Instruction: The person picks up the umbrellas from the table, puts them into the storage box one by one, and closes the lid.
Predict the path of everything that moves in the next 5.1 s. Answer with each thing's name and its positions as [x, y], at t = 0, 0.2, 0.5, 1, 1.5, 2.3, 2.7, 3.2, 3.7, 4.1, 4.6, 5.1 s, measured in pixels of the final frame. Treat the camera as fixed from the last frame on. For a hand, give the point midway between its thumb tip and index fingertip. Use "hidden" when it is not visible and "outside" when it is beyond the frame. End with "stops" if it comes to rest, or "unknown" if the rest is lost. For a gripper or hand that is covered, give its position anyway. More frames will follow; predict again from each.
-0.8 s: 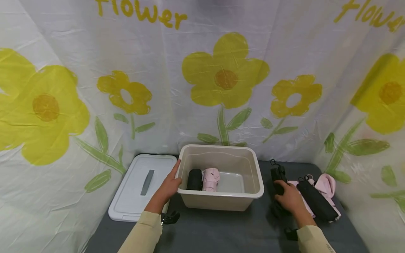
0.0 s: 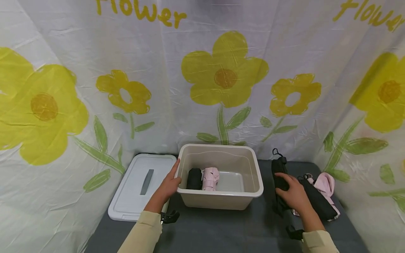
long black folded umbrella: [280, 184] [280, 183] [281, 180] [279, 174] [272, 165] [250, 156] [241, 155] [234, 162] [230, 167] [230, 171] [228, 174] [224, 179]
right hand: [272, 180] [272, 178] [271, 174] [270, 167] [263, 159] [240, 152] [231, 153] [223, 160] [220, 167] [221, 171] [221, 176] [218, 164]

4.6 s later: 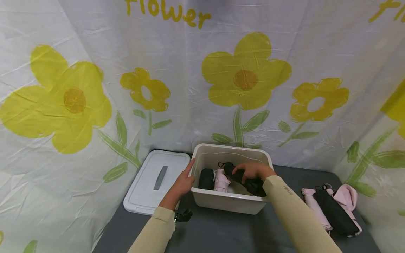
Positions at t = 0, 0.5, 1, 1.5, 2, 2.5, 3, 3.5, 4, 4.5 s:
right hand: [234, 178] [232, 166] [233, 168] [243, 168] [256, 173] [272, 178] [283, 185] [294, 194] [305, 200] [317, 206]

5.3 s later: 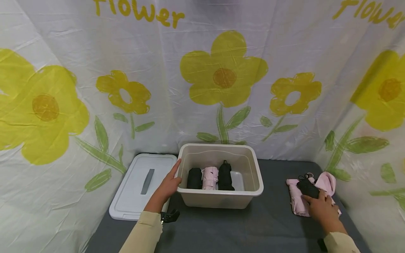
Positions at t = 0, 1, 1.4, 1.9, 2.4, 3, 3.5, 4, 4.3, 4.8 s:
black folded umbrella in sleeve: [315, 196] [314, 193] [314, 198] [302, 185] [290, 177] [276, 166] [259, 163] [245, 163] [240, 164] [238, 167]
right hand: [301, 199] [302, 195] [304, 189] [302, 177] [282, 169] [268, 160] [250, 157] [237, 157] [231, 159] [228, 162]

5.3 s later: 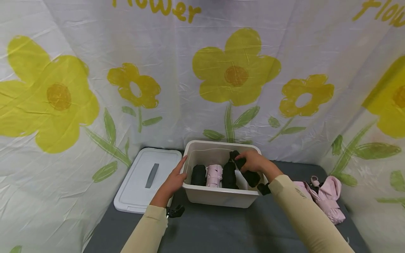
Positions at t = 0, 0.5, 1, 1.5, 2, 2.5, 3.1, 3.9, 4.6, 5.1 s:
black folded umbrella in sleeve: [246, 169] [248, 173] [249, 176] [243, 180] stops
pink folded umbrella: [305, 192] [305, 192] [305, 192] [305, 192] [305, 192] [305, 192] [305, 192] [305, 192] [305, 192] [313, 198]
right hand: [235, 165] [235, 168] [236, 170] [236, 166] [234, 164] [240, 160] [258, 161] [278, 171] [286, 185] [292, 195]

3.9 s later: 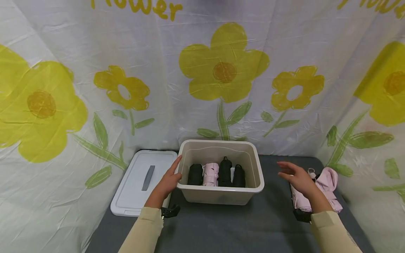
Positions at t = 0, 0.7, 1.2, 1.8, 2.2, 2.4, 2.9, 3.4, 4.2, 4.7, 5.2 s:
pink folded umbrella: [300, 198] [300, 198] [299, 193] [299, 191] [299, 189] [299, 189] [289, 183] [283, 178] [275, 171] [266, 165] [259, 161]
right hand: [273, 167] [282, 180] [289, 189] unknown

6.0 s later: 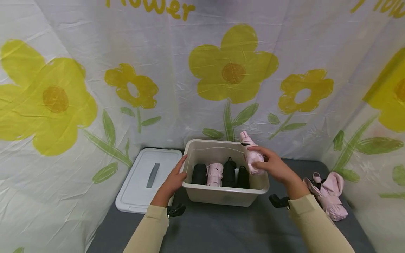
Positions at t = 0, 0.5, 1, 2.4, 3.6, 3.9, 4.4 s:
pink folded umbrella: [253, 155] [241, 154] [231, 156] [216, 165] [197, 173] stops
right hand: [246, 156] [235, 155] [226, 157] [213, 163] [207, 158] [209, 160] [221, 161]

